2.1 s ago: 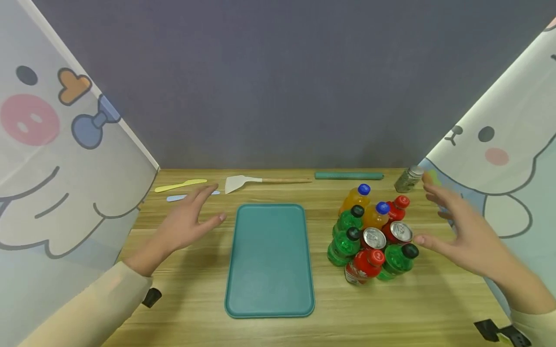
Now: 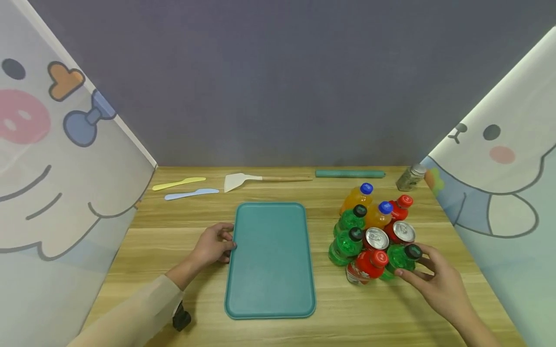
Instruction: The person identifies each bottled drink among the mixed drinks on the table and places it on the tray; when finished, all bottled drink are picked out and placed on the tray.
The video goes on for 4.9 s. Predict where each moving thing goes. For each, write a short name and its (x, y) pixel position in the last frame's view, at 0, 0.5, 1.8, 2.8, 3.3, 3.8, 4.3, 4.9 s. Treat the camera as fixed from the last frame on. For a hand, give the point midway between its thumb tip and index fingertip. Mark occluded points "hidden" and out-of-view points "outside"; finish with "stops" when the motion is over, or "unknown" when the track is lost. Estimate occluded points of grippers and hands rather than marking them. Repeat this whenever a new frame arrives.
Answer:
green soda bottle with black cap: (400, 260) (403, 260) (395, 193) (267, 194) (250, 201) (243, 202) stops
right hand: (408, 265) (415, 265) (417, 193) (263, 186) (245, 192) (236, 195) (234, 196) (238, 192)

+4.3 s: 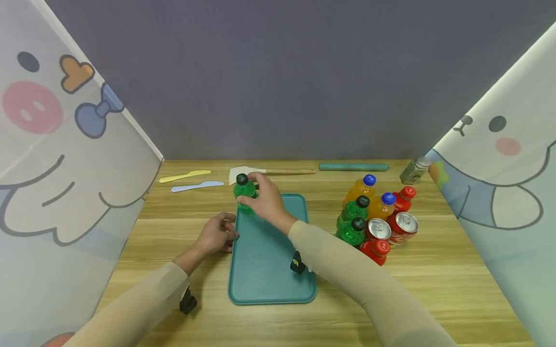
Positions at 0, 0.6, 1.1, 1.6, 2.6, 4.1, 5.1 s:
red cola bottle: (376, 252) (376, 252) (376, 252) (376, 252) (376, 252) (368, 262) (298, 216)
right hand: (239, 188) (242, 184) (281, 179) (346, 201) (384, 259) (373, 265) (295, 216)

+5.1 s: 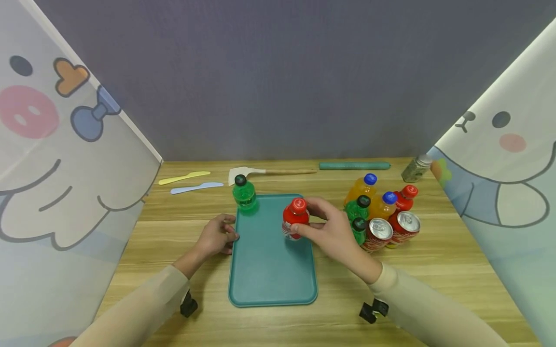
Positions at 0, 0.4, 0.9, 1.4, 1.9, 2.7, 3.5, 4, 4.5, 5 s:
red cola bottle: (295, 219) (275, 201) (267, 193) stops
green soda bottle with black cap: (356, 232) (356, 232) (356, 232) (356, 232) (356, 232) (356, 232) (356, 232) (348, 239) (346, 241) (341, 246)
right hand: (294, 217) (273, 197) (265, 187) (261, 186) (261, 191) (305, 180) (364, 219) (358, 232) (354, 236) (343, 245)

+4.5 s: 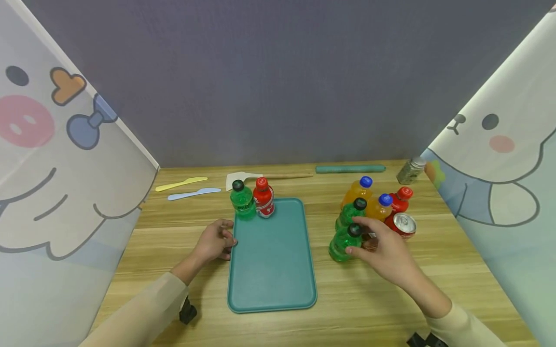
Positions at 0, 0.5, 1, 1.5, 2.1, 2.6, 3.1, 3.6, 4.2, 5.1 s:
green soda bottle with black cap: (345, 243) (339, 248) (338, 247) (336, 247) (323, 221) (300, 195) (288, 195) stops
right hand: (352, 238) (341, 247) (339, 248) (337, 248) (324, 219) (300, 189) (286, 188) (282, 192) (284, 194) (358, 173)

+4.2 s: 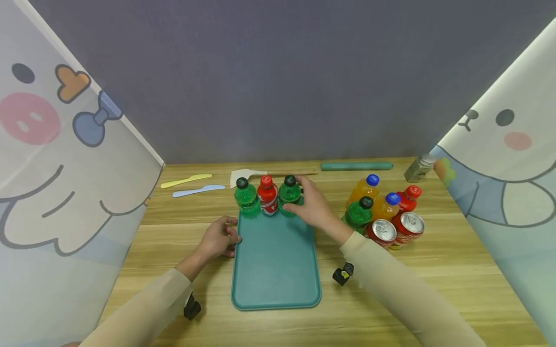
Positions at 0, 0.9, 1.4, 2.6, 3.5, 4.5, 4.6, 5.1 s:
red cola bottle: (407, 200) (407, 200) (407, 200) (407, 200) (413, 198) (450, 176) (446, 175) (385, 177)
right hand: (288, 192) (364, 172) (426, 174) (413, 200) (421, 196) (469, 169) (465, 167) (400, 168)

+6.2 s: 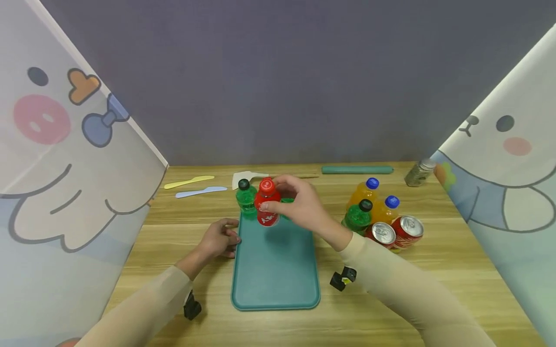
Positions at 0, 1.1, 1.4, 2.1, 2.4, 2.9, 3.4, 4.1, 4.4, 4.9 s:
red cola bottle: (268, 201) (247, 220) stops
right hand: (263, 197) (241, 215) (241, 215) (253, 221) (284, 212) (362, 197) (402, 201) (393, 210) stops

